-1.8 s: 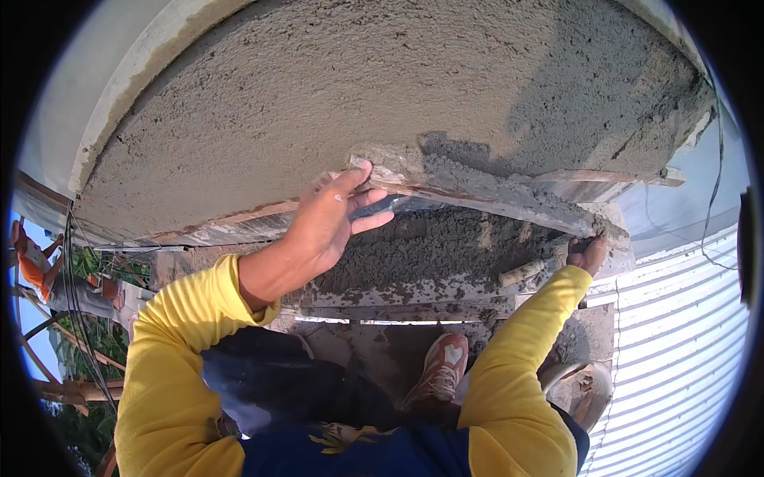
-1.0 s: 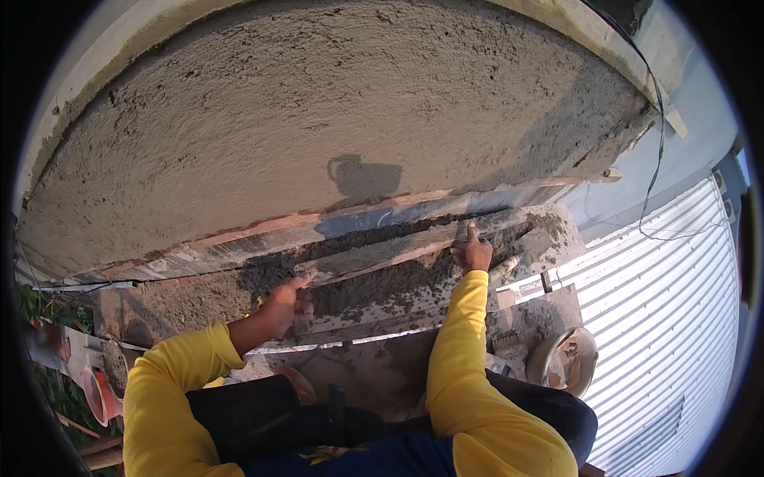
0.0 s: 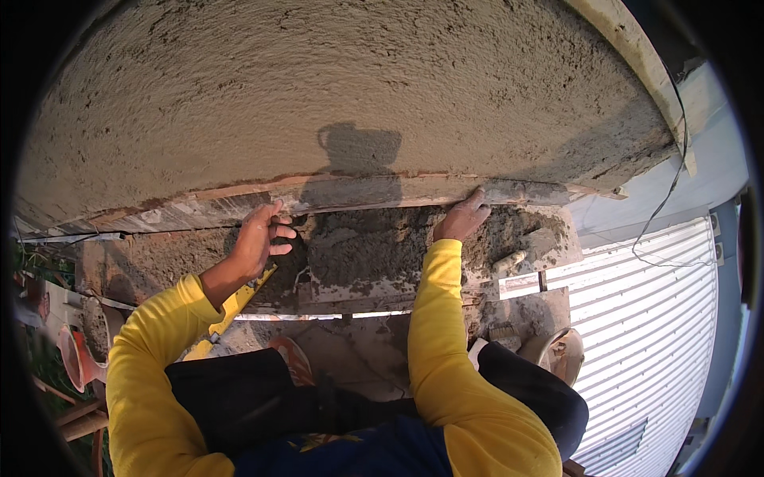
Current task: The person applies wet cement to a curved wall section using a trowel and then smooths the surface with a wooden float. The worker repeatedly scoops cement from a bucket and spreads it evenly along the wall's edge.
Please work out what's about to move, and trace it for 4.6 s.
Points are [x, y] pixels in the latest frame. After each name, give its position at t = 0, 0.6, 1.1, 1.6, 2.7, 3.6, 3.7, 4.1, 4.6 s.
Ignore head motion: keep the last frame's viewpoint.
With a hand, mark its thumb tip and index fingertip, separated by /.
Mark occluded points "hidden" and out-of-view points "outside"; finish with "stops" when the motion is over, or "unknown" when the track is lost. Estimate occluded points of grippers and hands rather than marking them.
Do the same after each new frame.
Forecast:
long wooden screed board: [412, 191] [447, 189] [483, 162] [425, 182] [376, 187] [427, 234] [429, 233] [441, 239] [350, 240]
left hand: [273, 201]/[281, 212] [289, 189]/[295, 200] [337, 149]/[331, 171] [211, 195]/[219, 211] [233, 213]/[239, 231] [276, 232]/[275, 255] [276, 230]/[275, 253] [267, 231]/[275, 258] [287, 231]/[282, 255]
right hand: [486, 191]/[477, 194] [514, 185]/[514, 196] [565, 159]/[556, 167] [458, 168]/[450, 178] [477, 169]/[472, 177] [478, 197]/[468, 210] [492, 193]/[478, 204] [458, 210]/[462, 203] [462, 175]/[459, 183]

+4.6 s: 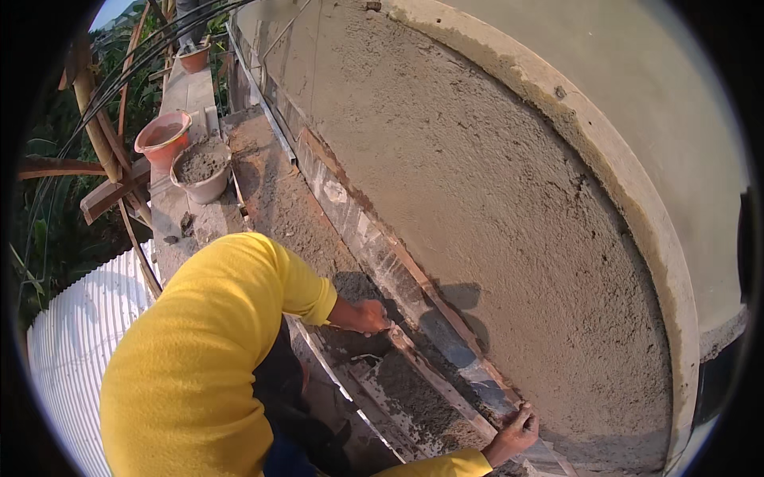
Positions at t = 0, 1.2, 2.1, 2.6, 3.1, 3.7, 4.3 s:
long wooden screed board: [444, 384] [454, 406] [499, 424] [499, 424] [499, 424] [499, 424] [489, 418]
left hand: [393, 325]/[373, 332] [380, 311]/[369, 306] [360, 317]/[359, 315] [360, 318]/[359, 317] [360, 306]/[356, 311] [371, 312]/[367, 313] [382, 341]/[393, 324]
right hand: [528, 406]/[520, 408] [396, 335]/[398, 319] [407, 344]/[412, 337] [428, 340]/[433, 336] [433, 340]/[437, 337] [482, 389]/[482, 389] outside

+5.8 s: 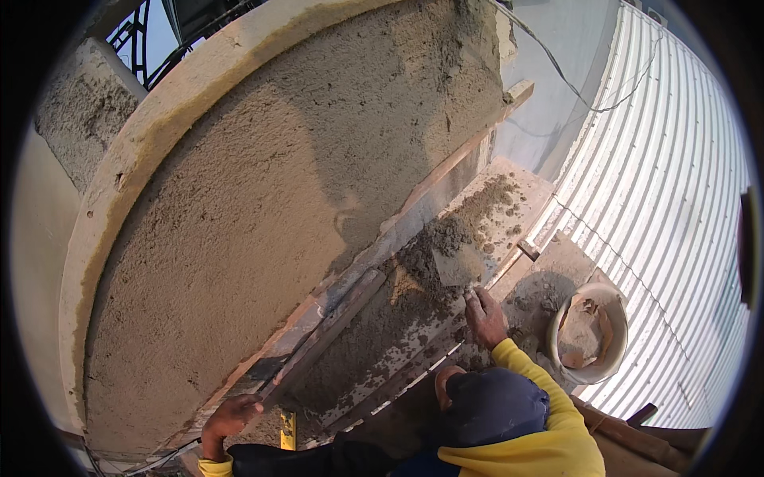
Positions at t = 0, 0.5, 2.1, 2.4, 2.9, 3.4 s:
metal trowel with wooden handle: [464, 279] [498, 109] [434, 324] [422, 317] [461, 210] [519, 151]
thin black hanging cable: [537, 42] [537, 42] [537, 42] [537, 42] [515, 23] [539, 13]
left hand: [262, 408]/[261, 404] [254, 408]/[251, 405] [304, 421]/[303, 397] [308, 404]/[308, 377] outside outside
right hand: [469, 297]/[468, 296] [492, 141]/[505, 136] [450, 340]/[457, 335] [432, 332]/[441, 329] [454, 254]/[454, 247] [493, 184]/[495, 176]

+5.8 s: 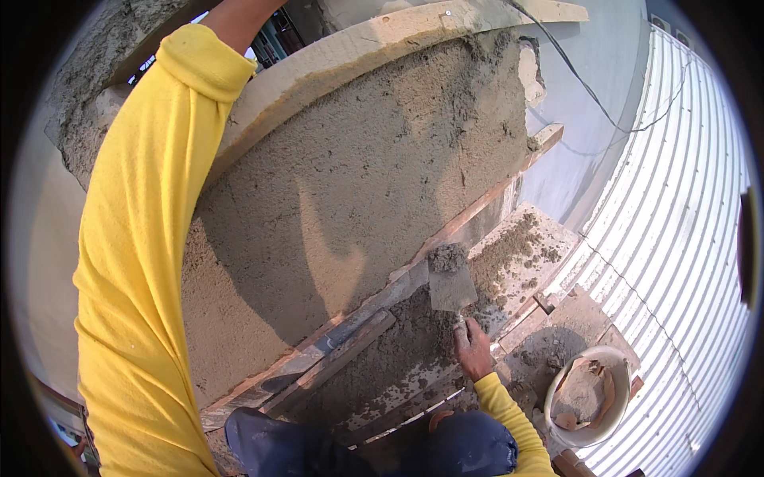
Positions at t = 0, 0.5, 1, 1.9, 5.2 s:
metal trowel with wooden handle: [454, 293] [447, 322] [425, 329] [513, 87] [444, 314]
thin black hanging cable: [549, 36] hidden hidden [542, 22] [593, 103]
right hand: [455, 325]/[458, 324] [460, 348]/[465, 342] [435, 349]/[440, 353] [524, 137]/[529, 120] [441, 337]/[446, 344]

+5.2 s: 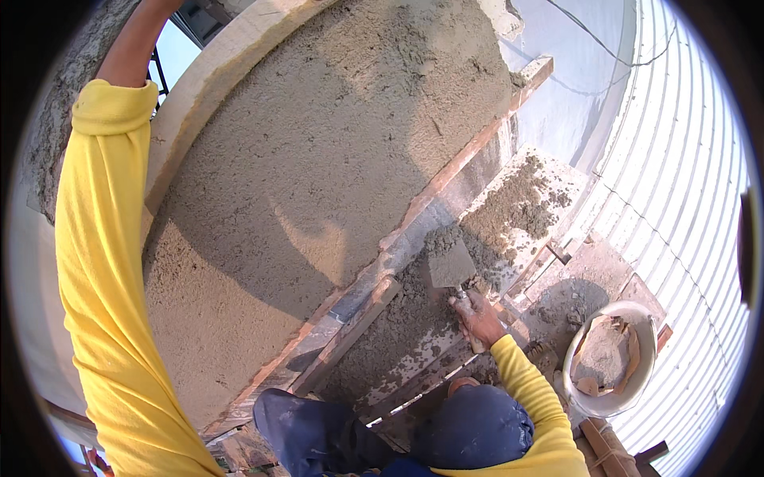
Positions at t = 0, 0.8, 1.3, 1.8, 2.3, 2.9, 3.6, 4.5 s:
metal trowel with wooden handle: [454, 274] [494, 20] [426, 104] [488, 254] [455, 280] stops
yellow spirit level: hidden hidden hidden hidden hidden [266, 473] [332, 454] [294, 426]
thin black hanging cable: [575, 20] outside outside outside stops
left hand: outside outside outside outside [326, 370]/[326, 359] outside [330, 470]/[320, 461] [281, 472]/[276, 465]
right hand: [453, 300]/[460, 307] [496, 63]/[507, 59] [446, 166]/[461, 145] [475, 280]/[490, 271] [431, 292]/[434, 279] [372, 389]/[370, 381] [363, 369]/[362, 360] [369, 426]/[359, 428]

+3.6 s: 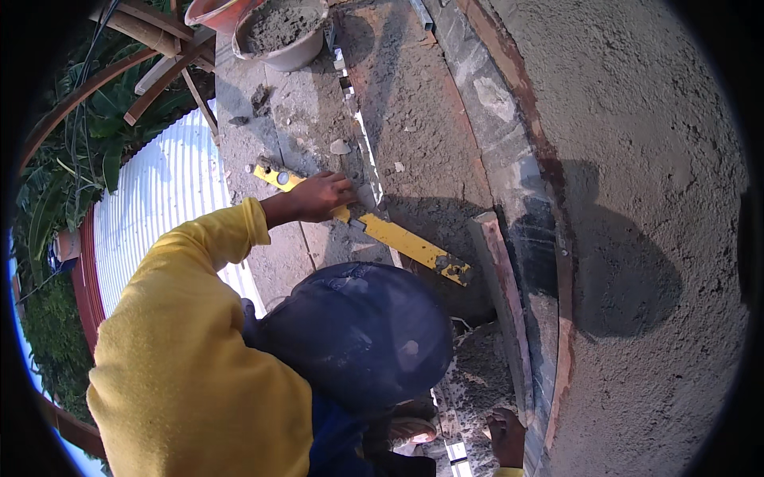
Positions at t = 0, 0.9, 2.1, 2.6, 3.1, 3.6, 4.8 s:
yellow spirit level: [362, 222] [422, 161] stops
white rectangular plastering float: hidden hidden outside outside hidden hidden [515, 305]
left hand: [331, 215]/[349, 198] [352, 238]/[366, 205] outside outside unknown
right hand: [492, 418]/[499, 408] [427, 380]/[428, 368] [460, 335]/[472, 326] [431, 333]/[442, 320] [425, 301]/[433, 287] [412, 262]/[420, 243] [422, 313]/[465, 289]

